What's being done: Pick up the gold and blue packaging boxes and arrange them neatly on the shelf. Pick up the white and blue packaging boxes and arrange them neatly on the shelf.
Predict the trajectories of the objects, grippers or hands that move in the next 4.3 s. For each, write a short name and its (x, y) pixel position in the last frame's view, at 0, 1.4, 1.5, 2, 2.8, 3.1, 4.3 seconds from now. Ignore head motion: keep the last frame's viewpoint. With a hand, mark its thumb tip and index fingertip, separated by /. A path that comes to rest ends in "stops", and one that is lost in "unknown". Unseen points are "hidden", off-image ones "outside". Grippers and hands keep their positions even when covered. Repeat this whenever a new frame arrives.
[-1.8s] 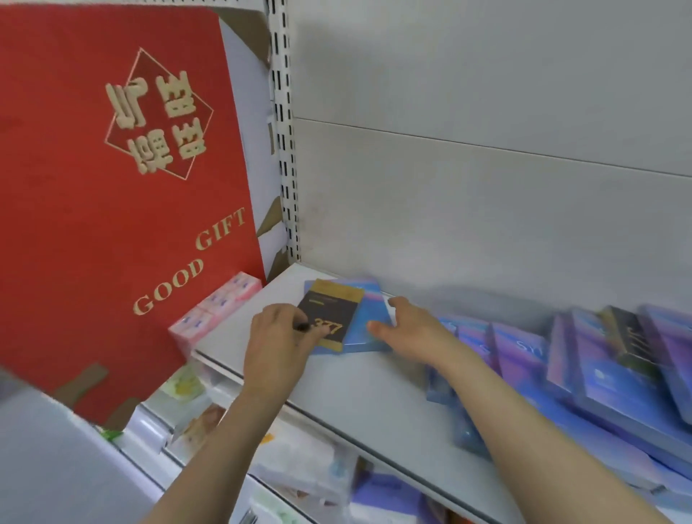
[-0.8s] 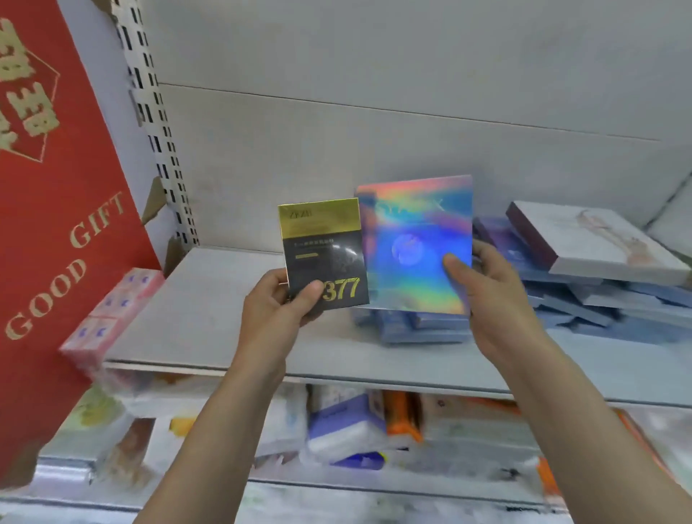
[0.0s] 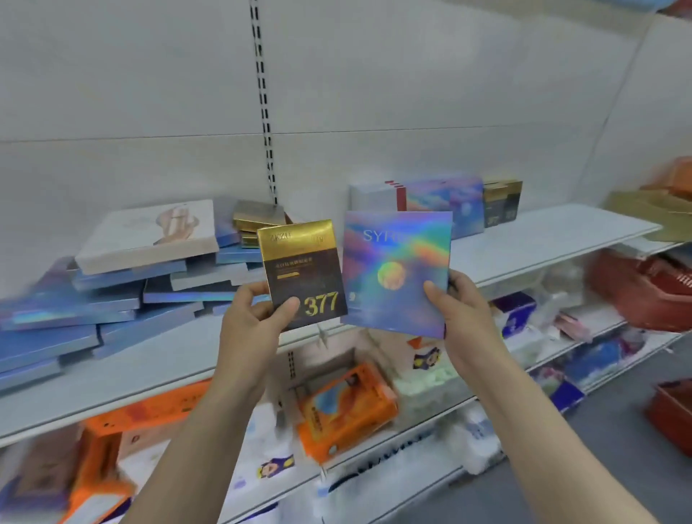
gold and black 377 box: (303, 274) (464, 198) (472, 198) (549, 175) (528, 198) (524, 198) hidden
iridescent blue SYRINX box: (396, 273) (472, 211) stops
left hand: (294, 299)/(280, 285) (457, 216)/(448, 207) (467, 216)/(458, 208) (504, 201)/(493, 183) (486, 213)/(472, 182) (487, 211)/(473, 181) (365, 230)/(337, 195)
right hand: (427, 286)/(428, 276) (484, 213)/(484, 204) (481, 213)/(485, 202) (536, 186)/(534, 180) (513, 205)/(515, 194) (509, 209)/(511, 199) (404, 206)/(385, 175)

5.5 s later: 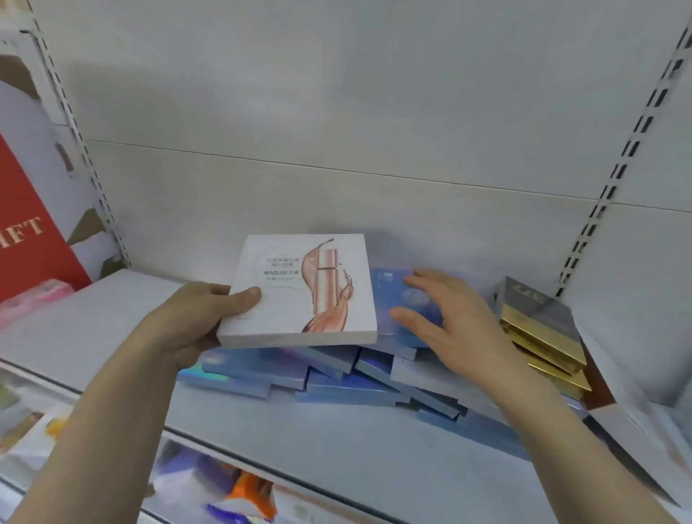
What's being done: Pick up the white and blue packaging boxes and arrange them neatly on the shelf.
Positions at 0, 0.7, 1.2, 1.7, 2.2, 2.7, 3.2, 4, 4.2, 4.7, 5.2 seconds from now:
white MARUBI box: (303, 288) (217, 296) (231, 323) (267, 346) outside outside outside outside outside outside outside
iridescent blue SYRINX box: (400, 303) (358, 313) (364, 319) (439, 339) outside outside outside outside outside stops
left hand: (261, 293)/(257, 305) (167, 310)/(159, 296) (177, 336)/(173, 315) (201, 370)/(192, 340) outside outside outside outside outside outside outside
right hand: (395, 310)/(399, 273) (347, 344)/(386, 307) (356, 327)/(382, 342) (456, 381)/(483, 369) outside outside outside outside outside outside outside

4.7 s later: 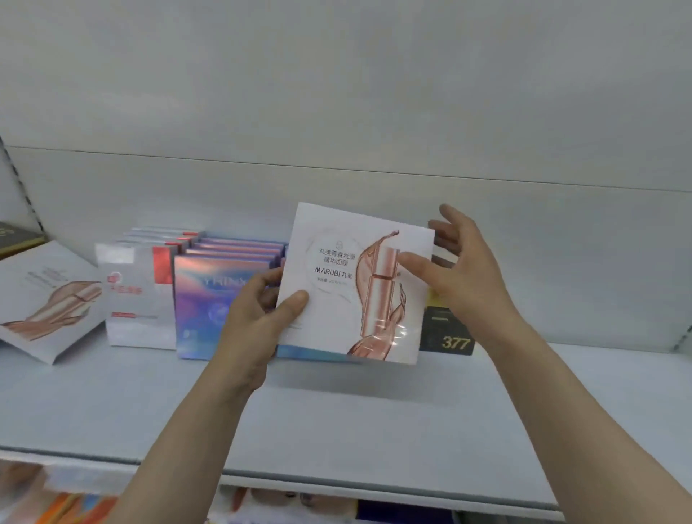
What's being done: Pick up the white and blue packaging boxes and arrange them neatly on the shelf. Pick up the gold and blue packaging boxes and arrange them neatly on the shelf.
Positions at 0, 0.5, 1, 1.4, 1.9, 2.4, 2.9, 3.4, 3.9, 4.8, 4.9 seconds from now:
white MARUBI box: (355, 284) (557, 250) (553, 304) (539, 307) (537, 308) (525, 308) stops
left hand: (305, 297)/(294, 273) (455, 302)/(431, 256) (457, 314)/(444, 273) (456, 313)/(443, 273) (454, 315)/(443, 273) (439, 286)/(419, 235) outside outside outside outside outside
right hand: (398, 255)/(438, 205) (600, 267)/(590, 253) (584, 315)/(583, 296) (565, 321)/(565, 302) (558, 325)/(563, 313) (551, 248)/(560, 226) (47, 299)/(57, 239) outside outside outside outside

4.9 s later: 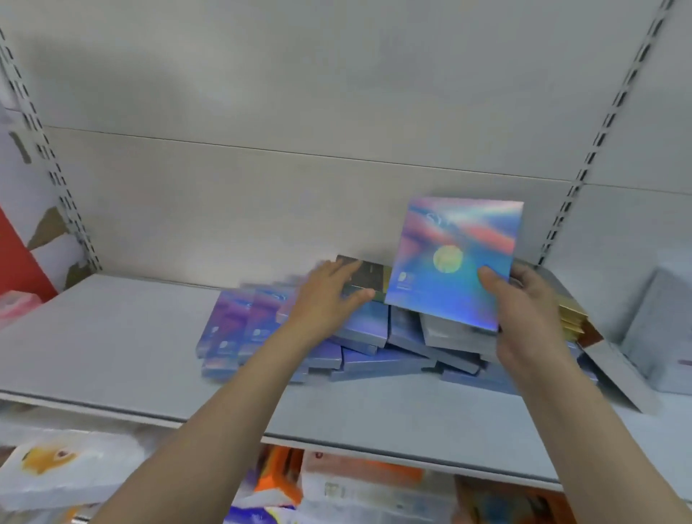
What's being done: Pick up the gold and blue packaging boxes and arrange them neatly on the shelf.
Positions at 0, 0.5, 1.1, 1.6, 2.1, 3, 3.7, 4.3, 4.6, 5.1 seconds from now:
iridescent blue SYRINX box: (454, 261) (484, 308) (549, 339) outside outside outside outside stops
gold and black 377 box: (364, 277) (366, 312) (412, 324) outside outside outside outside outside outside outside
left hand: (369, 289)/(358, 261) (363, 310)/(341, 283) (397, 325)/(387, 320) outside outside outside outside outside stops
right hand: (479, 269)/(486, 261) (518, 326)/(524, 316) (597, 368)/(598, 354) outside outside outside outside outside outside outside

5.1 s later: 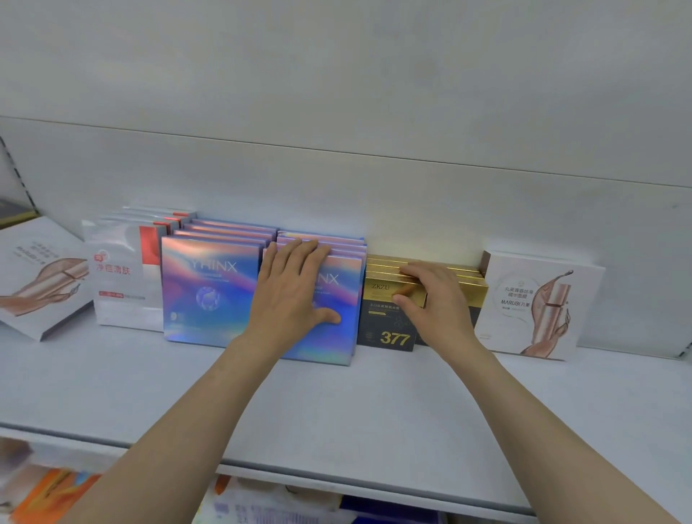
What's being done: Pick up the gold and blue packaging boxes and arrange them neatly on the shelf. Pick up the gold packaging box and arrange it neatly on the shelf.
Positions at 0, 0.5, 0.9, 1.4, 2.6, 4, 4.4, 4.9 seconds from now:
gold and black 377 box: (13, 212) (13, 212) (13, 212) (13, 212) outside (29, 311) (178, 348) (335, 303)
gold and black 377 box: outside outside outside outside outside outside (226, 450) (429, 366)
left hand: (340, 316)/(322, 246) (341, 311)/(322, 241) (176, 261)/(164, 197) outside outside outside (50, 409)/(76, 376) (282, 337)/(284, 318)
right hand: (395, 295)/(403, 266) (392, 290)/(405, 265) (235, 226)/(249, 190) outside outside outside (196, 479)/(237, 515) (438, 385)/(458, 389)

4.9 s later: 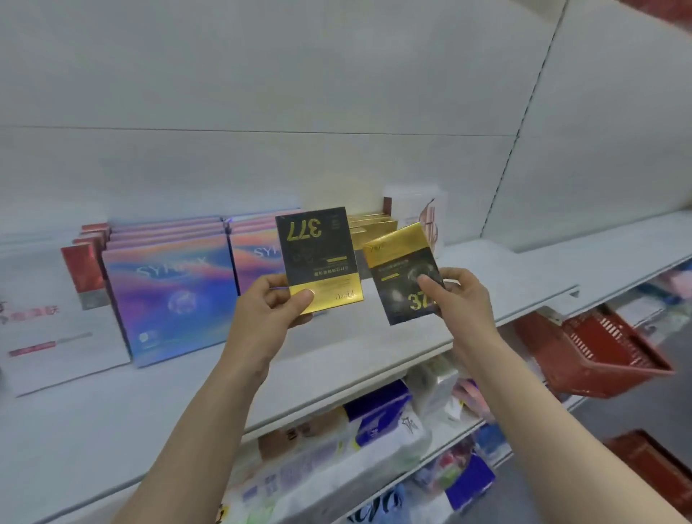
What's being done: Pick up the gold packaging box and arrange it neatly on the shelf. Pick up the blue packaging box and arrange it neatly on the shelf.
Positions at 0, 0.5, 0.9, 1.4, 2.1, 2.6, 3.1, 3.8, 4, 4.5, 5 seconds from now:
gold and black 377 box: (319, 259) (323, 250) (338, 242) (358, 239) (381, 270) (358, 261) (350, 265) (354, 267) (354, 267) (354, 267) hidden
gold and black 377 box: (404, 273) (392, 250) (378, 258) (388, 251) (390, 238) (390, 238) (390, 238) (390, 238) (390, 238) (390, 238) hidden
left hand: (308, 292)/(297, 280) (317, 277)/(307, 265) (335, 267)/(324, 256) (356, 264)/(342, 252) (366, 249)/(358, 239) (308, 269)/(279, 225) (307, 267)/(277, 223) (304, 259)/(274, 215) (279, 258)/(242, 223) outside unknown
right hand: (421, 278)/(429, 276) (407, 255)/(412, 250) (395, 260)/(398, 253) (402, 217)/(406, 211) (382, 255)/(374, 240) (364, 250)/(369, 234) (354, 256)/(367, 246) (364, 244)/(377, 235) (335, 228)/(333, 208) outside unknown

